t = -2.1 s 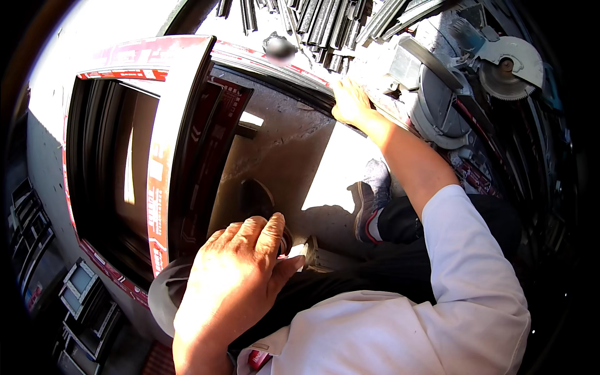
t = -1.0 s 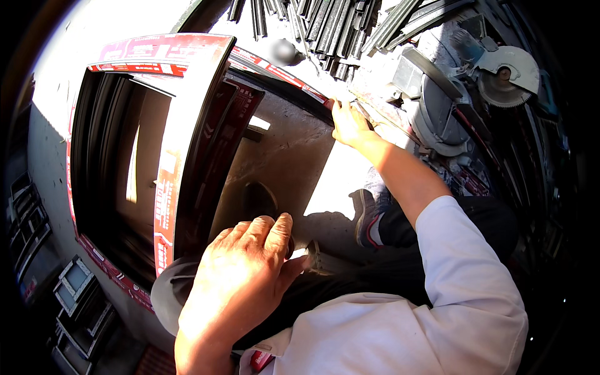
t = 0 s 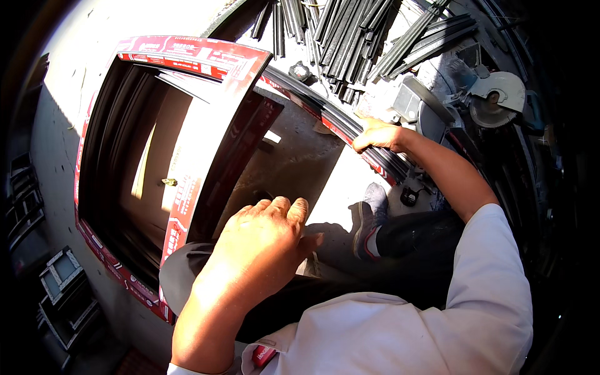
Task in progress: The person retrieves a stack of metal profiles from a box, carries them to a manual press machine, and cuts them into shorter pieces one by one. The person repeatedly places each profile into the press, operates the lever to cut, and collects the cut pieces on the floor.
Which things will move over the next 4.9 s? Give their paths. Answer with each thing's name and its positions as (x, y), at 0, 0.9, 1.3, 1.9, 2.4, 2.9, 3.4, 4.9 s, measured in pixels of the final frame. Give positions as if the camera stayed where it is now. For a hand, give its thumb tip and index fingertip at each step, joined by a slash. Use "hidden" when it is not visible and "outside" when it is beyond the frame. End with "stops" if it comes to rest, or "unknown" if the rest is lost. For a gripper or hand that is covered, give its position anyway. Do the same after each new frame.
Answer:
bundle of black metal profiles with red film: (333, 117) (396, 222) (382, 168) (385, 196) (383, 205) (378, 201) (381, 202) (381, 207)
left hand: (313, 239)/(297, 207) (375, 217)/(384, 193) (383, 201)/(382, 170) (383, 222)/(384, 193) (382, 225)/(385, 200) (379, 225)/(383, 195) (381, 225)/(384, 196) (372, 224)/(385, 203)
right hand: (356, 149)/(357, 145) (395, 195)/(375, 231) (422, 180)/(387, 177) (369, 248)/(378, 183) (369, 257)/(377, 201) (364, 254)/(374, 192) (369, 257)/(377, 193) (385, 272)/(390, 200)

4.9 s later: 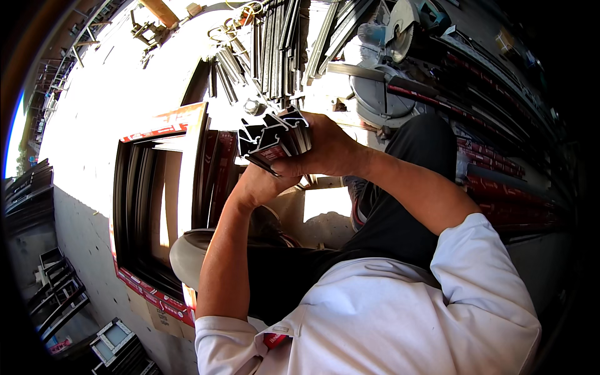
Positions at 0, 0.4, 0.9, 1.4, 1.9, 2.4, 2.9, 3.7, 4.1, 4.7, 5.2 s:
left hand: (301, 171)/(304, 152) (299, 172)/(303, 152) (296, 170)/(297, 151) (292, 171)/(292, 152) (292, 169)/(291, 154) (283, 165)/(285, 141) (285, 166)/(289, 140) (300, 168)/(302, 151) (302, 169)/(303, 152) (301, 166)/(301, 156) (298, 171)/(299, 164)
right hand: (276, 177)/(268, 136) (275, 176)/(270, 136) (278, 167)/(270, 134) (279, 146)/(270, 131) (278, 142)/(274, 128) (280, 132)/(288, 124) (287, 121)/(293, 118) (280, 144)/(277, 127) (279, 148)/(278, 128) (279, 150)/(276, 128) (283, 153)/(280, 133)

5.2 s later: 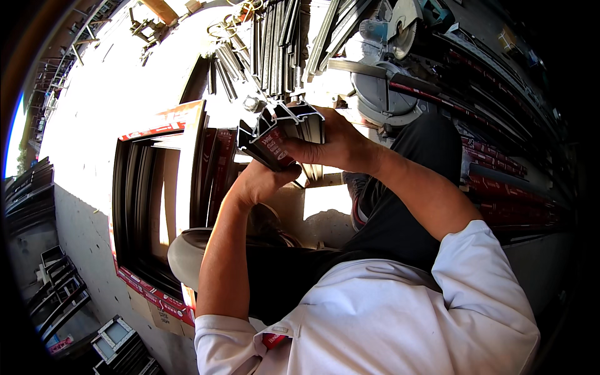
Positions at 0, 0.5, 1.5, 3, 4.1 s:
bundle of black metal profiles with red film: (283, 145) (285, 146) (283, 145) (297, 146) (298, 125)
left hand: (298, 170)/(298, 163) (294, 173)/(294, 166) (299, 166)/(297, 148) (314, 173)/(314, 148) (325, 137)/(315, 120)
right hand: (281, 154)/(278, 133) (288, 147)/(276, 125) (285, 144)/(282, 125) (282, 173)/(273, 141) (279, 129)/(283, 103)

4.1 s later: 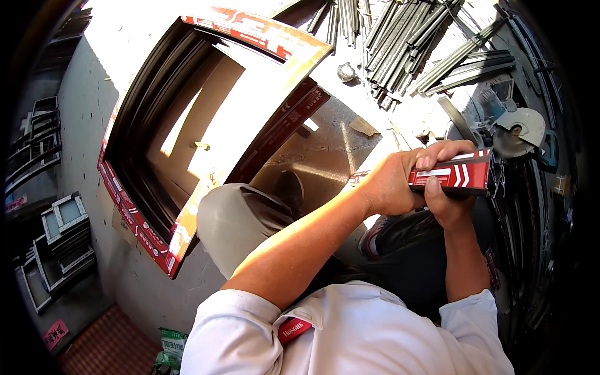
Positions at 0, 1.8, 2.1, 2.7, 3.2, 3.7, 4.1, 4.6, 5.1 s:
bundle of black metal profiles with red film: (427, 174) hidden hidden hidden (74, 366) hidden hidden hidden hidden

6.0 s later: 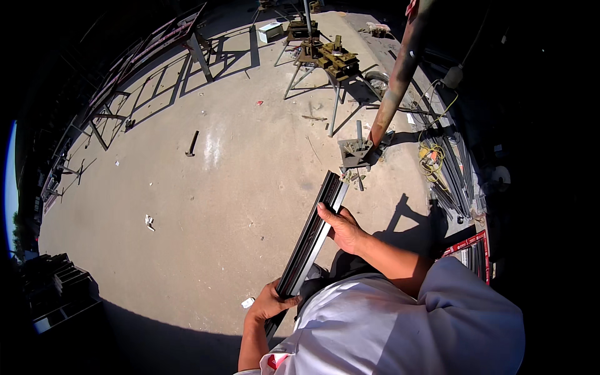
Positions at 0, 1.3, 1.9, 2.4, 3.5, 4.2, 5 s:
bundle of black metal profiles with red film: (302, 255) (226, 58) (229, 31) (238, 22) outside (298, 8) (305, 34)
left hand: (303, 301)/(295, 292) (214, 64)/(215, 69) (222, 32)/(221, 37) (231, 18)/(229, 22) outside (292, 5)/(294, 6) (301, 30)/(305, 32)
right hand: (322, 207)/(319, 213) (241, 33)/(241, 39) (238, 14)/(238, 20) (254, 7)/(253, 10) outside (289, 4)/(290, 6) (293, 34)/(292, 37)

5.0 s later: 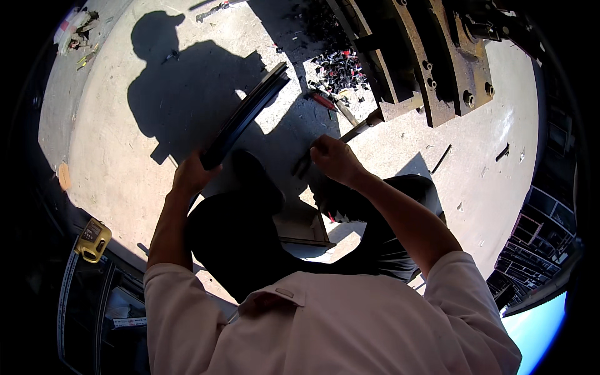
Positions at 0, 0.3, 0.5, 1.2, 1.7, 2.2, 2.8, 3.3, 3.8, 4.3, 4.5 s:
bundle of black metal profiles with red film: (228, 136) (235, 130) (234, 130) (238, 122) (240, 116) (239, 131) stops
single black metal profile with red film: hidden hidden hidden hidden hidden (222, 117) (256, 119) (258, 122) (252, 117) stops
left hand: (220, 167)/(207, 153) (223, 159)/(211, 147) (223, 157)/(213, 147) (218, 149)/(211, 149) (217, 146)/(210, 143) (189, 146)/(185, 145) (199, 136)/(200, 122) (213, 143)/(209, 139) (221, 133)/(209, 134) (221, 129)/(208, 131) (220, 129)/(207, 130)
right hand: (313, 150)/(314, 148) (311, 146)/(313, 143) (309, 157)/(313, 154) (306, 185)/(311, 181) (304, 185)/(308, 181) (303, 150)/(303, 148) (354, 111)/(341, 111) (337, 93)/(331, 98) (344, 79)/(334, 86) stops

